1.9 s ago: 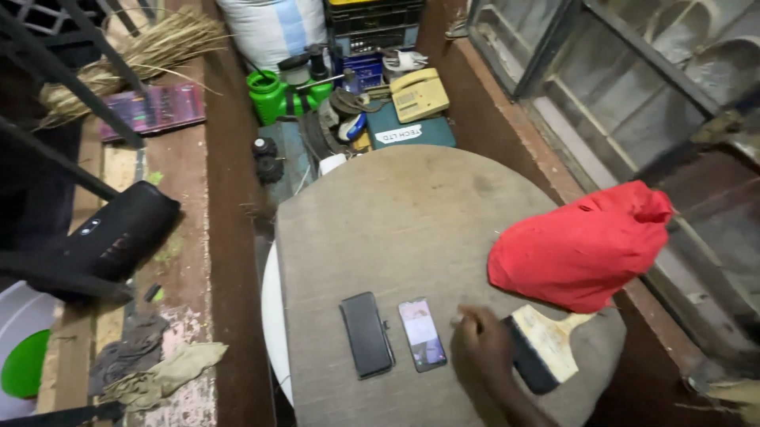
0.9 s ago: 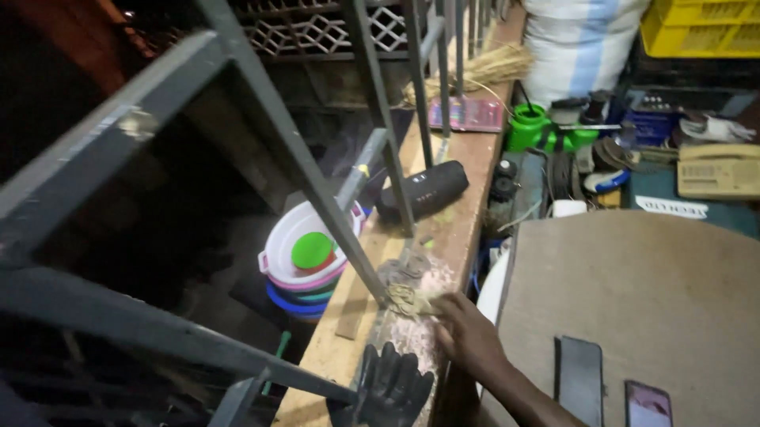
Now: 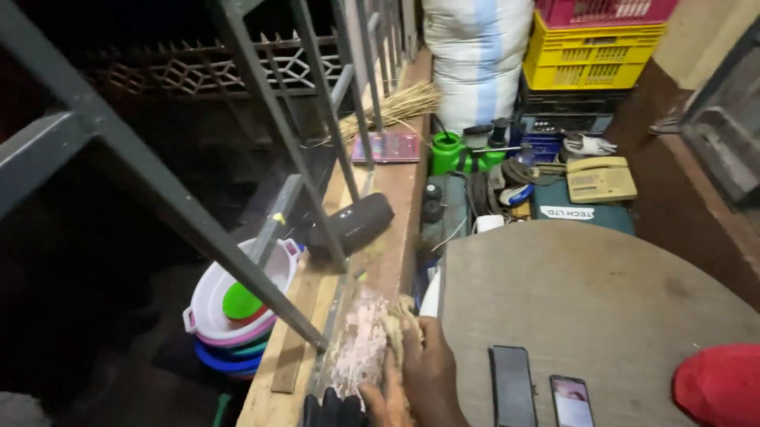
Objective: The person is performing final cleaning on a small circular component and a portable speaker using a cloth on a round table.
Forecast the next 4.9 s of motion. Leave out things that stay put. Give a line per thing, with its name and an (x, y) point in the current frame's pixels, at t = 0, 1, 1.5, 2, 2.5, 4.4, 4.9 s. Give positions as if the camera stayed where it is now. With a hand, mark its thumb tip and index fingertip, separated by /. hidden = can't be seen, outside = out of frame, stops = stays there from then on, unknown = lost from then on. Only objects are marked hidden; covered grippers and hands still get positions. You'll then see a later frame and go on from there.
crumpled beige and grey cloth: (400, 326) (377, 380) (411, 326) (417, 297) (400, 363) (426, 328) (388, 348)
left hand: (413, 367)/(408, 339) (309, 363)/(378, 313) unknown
right hand: (399, 338)/(398, 340) (374, 375)/(391, 352) (406, 335)/(413, 331) (426, 306)/(421, 318) (396, 364)/(409, 351) (429, 331)/(432, 319) (375, 374)/(388, 344)

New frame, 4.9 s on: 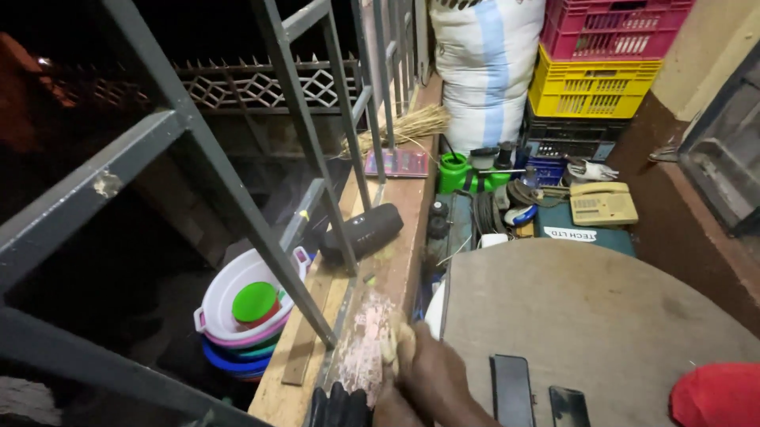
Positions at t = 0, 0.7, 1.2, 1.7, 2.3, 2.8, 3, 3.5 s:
crumpled beige and grey cloth: (401, 346) (414, 359) (397, 352) (439, 351) (410, 367) (451, 393) (432, 378) (460, 394)
right hand: (388, 369)/(400, 345) (424, 343)/(410, 338) (435, 362)/(417, 353) (469, 355)/(422, 338) (415, 387)/(397, 368) (448, 368)/(428, 395) (453, 371)/(410, 381) (488, 347)/(422, 377)

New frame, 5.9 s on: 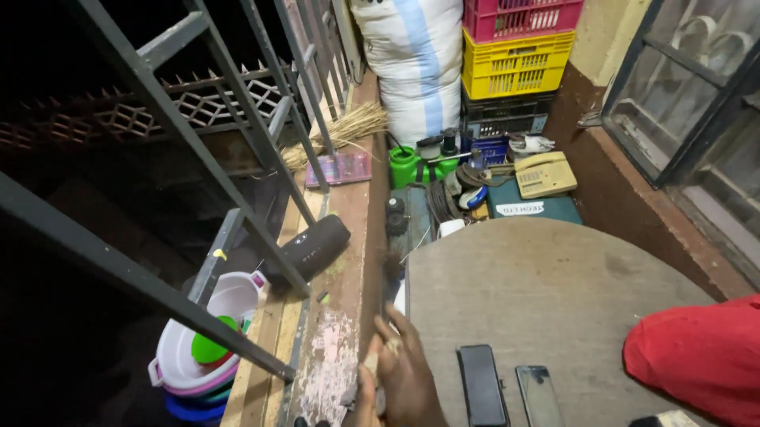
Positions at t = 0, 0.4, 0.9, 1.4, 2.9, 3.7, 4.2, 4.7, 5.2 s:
crumpled beige and grey cloth: (375, 365) (388, 389) (409, 306) (374, 363) hidden hidden hidden outside outside
black cylindrical portable speaker: (306, 253) (306, 253) (306, 253) (306, 253) (306, 253) (373, 213) outside outside outside
left hand: (355, 371)/(377, 345) (337, 366)/(403, 340) (430, 380)/(409, 330) (370, 363)/(381, 349) unknown
right hand: (381, 330)/(363, 303) (390, 360)/(392, 355) (418, 290)/(414, 305) (392, 386)/(380, 339) (366, 233)/(375, 247) (402, 187)/(406, 202) outside/(541, 393) outside outside

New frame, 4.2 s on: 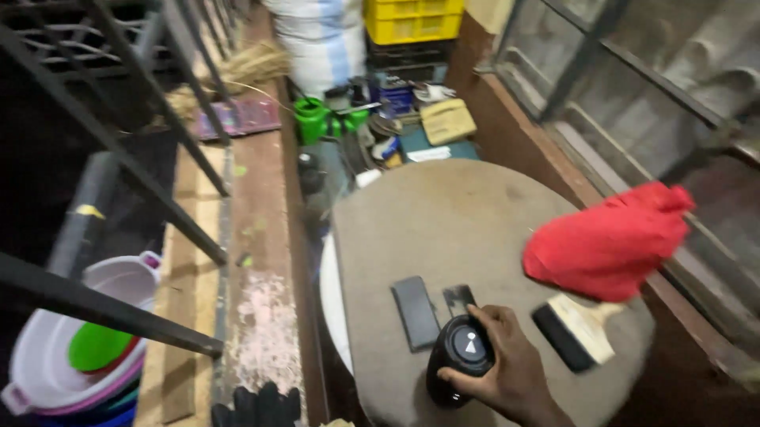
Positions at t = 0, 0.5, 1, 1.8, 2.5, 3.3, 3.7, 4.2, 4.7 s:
black cylindrical portable speaker: (461, 358) (478, 390) (478, 388) (478, 388) (478, 388) (482, 383) (483, 373) (508, 376) (513, 383)
right hand: (445, 372)/(470, 307) (453, 417)/(510, 349) outside/(508, 388) (481, 425)/(472, 405) (552, 417)/(553, 396) (495, 403)/(477, 391) (486, 370)/(493, 361) (522, 357)/(526, 359) (523, 386)/(517, 378)

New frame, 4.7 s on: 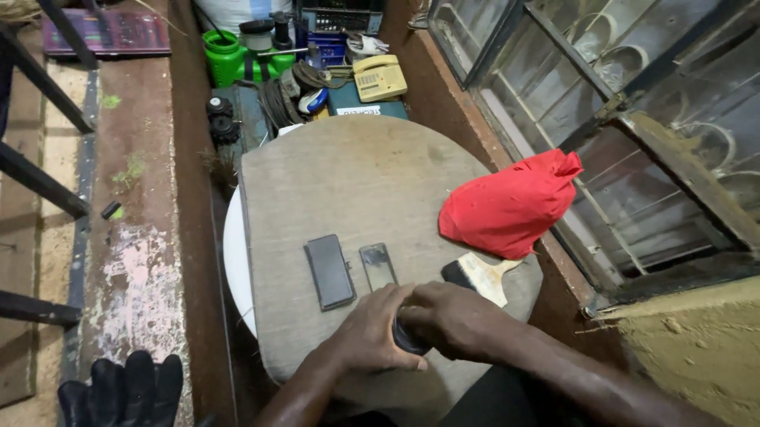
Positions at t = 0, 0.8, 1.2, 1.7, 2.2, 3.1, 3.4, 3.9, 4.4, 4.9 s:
crumpled beige and grey cloth: hidden (426, 323) (445, 334) (468, 348) (490, 361) (396, 352) (367, 360) (346, 349) (343, 357) (401, 365)
black cylindrical portable speaker: (410, 333) (414, 335) (422, 334) (428, 348) (427, 346) (360, 336) (344, 349) (372, 346) (356, 363) (333, 372)
left hand: (426, 367)/(416, 288) (433, 362)/(408, 281) (440, 370)/(435, 300) (450, 366)/(429, 318) (449, 377)/(418, 317) (381, 364)/(355, 294) (366, 371)/(348, 309) (342, 339)/(336, 320) (341, 402)/(308, 335) (327, 408)/(290, 345)
right hand: (417, 335)/(412, 328) (431, 337)/(428, 329) (429, 344)/(422, 323) (440, 343)/(451, 347) (509, 333)/(488, 320) (403, 344)/(393, 325) (380, 335)/(375, 327) (339, 342)/(341, 327) (358, 348)/(354, 344) (402, 330)/(398, 339)

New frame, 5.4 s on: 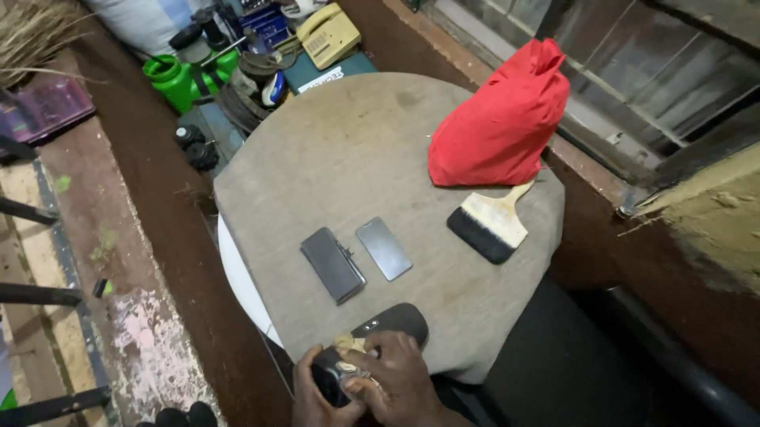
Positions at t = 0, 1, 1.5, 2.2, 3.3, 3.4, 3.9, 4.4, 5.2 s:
crumpled beige and grey cloth: (351, 359) (388, 321) (361, 327) (395, 315) (430, 274) (428, 280) (391, 297) (418, 291) (380, 300)
black cylindrical portable speaker: (373, 342) (355, 362) (350, 349) stops
left hand: (362, 392)/(318, 350) (309, 359)/(316, 357) (286, 356)/(309, 352) (297, 348)/(324, 367) (294, 355)/(315, 375) (292, 356)/(316, 377) (304, 354)/(329, 380) (319, 367)/(300, 372) (301, 357)/(330, 375)
right hand: (349, 386)/(339, 357) (373, 320)/(375, 332) (353, 317)/(354, 313) (388, 314)/(386, 306) (419, 274)/(411, 276) (424, 276)/(416, 281) (378, 303)/(383, 308) (416, 269)/(418, 280) (363, 318)/(371, 307)

